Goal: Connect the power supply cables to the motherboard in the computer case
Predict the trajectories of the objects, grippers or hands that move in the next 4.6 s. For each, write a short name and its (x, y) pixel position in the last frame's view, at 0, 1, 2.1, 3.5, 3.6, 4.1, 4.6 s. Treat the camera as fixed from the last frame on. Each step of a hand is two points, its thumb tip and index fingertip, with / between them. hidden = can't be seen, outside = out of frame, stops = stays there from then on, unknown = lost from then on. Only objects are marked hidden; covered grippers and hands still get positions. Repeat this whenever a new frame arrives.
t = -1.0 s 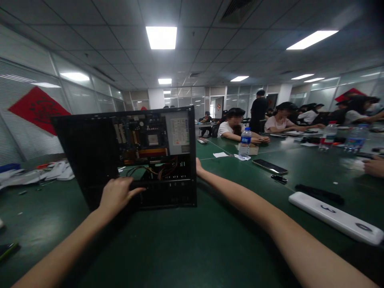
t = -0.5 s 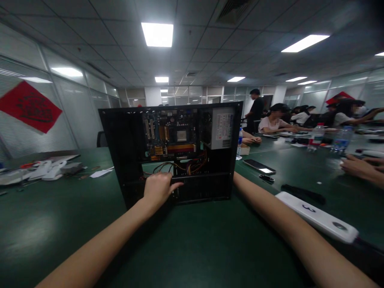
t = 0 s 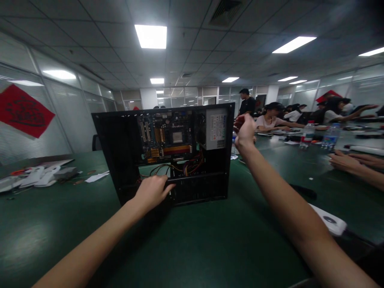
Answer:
multicolored power cable bundle with connector: (187, 168) (174, 162) (166, 149) (171, 153) (171, 155) (180, 166) (178, 169)
left hand: (173, 184)/(166, 186) (171, 169)/(175, 159) (165, 151)/(164, 143) (162, 148)/(164, 142) (163, 149)/(166, 144) (174, 158)/(178, 156) (173, 163)/(176, 162)
right hand: (255, 106)/(241, 115) (170, 154)/(176, 161) (154, 151)/(164, 157) (173, 137)/(169, 145) (176, 142)/(167, 141) (188, 159)/(186, 161) (187, 165)/(185, 164)

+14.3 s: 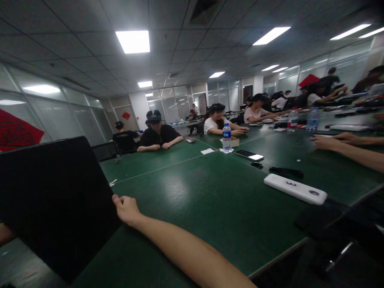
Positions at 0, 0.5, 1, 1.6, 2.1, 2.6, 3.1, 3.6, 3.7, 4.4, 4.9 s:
black open computer case: (54, 204) (55, 204) (70, 194) (125, 177) (174, 165) (177, 165) (175, 167) stops
right hand: (114, 196)/(113, 209) (113, 194)/(116, 211) (134, 186)/(138, 203) (182, 163)/(176, 176) unknown

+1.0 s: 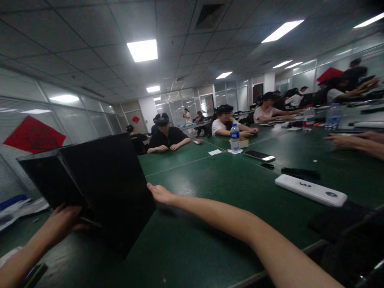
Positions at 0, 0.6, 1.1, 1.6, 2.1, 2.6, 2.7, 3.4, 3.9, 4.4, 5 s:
black open computer case: (93, 188) (138, 174) (183, 164) stops
multicolored power cable bundle with connector: hidden (203, 168) (203, 168) (203, 168) (199, 166) (200, 166) (199, 167) (200, 171) (199, 163) (202, 161) (195, 177)
left hand: (90, 220)/(86, 214) (146, 208)/(139, 200) (194, 195)/(184, 182) (197, 192)/(189, 185) (197, 187)/(190, 185) (189, 187)/(183, 186) (190, 187)/(183, 187) (190, 185)/(182, 176) (186, 178)/(178, 165) (189, 181)/(187, 171) (183, 180)/(185, 171)
right hand: (145, 183)/(149, 199) (189, 163)/(184, 176) unknown

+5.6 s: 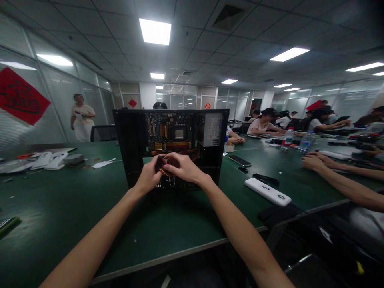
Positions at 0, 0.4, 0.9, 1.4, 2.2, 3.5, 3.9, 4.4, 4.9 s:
multicolored power cable bundle with connector: (167, 162) (168, 160) (174, 161) (177, 159) (176, 154) (178, 160) (178, 160) (177, 160) (174, 160)
left hand: (163, 168)/(167, 156) (161, 170)/(162, 152) (160, 172)/(158, 149) (158, 171)/(156, 148) (168, 158)/(168, 153) (170, 154)/(171, 154) (173, 155)/(174, 156) stops
right hand: (163, 166)/(161, 159) (162, 166)/(160, 160) (159, 172)/(154, 160) (158, 172)/(152, 159) (170, 154)/(169, 143) unknown

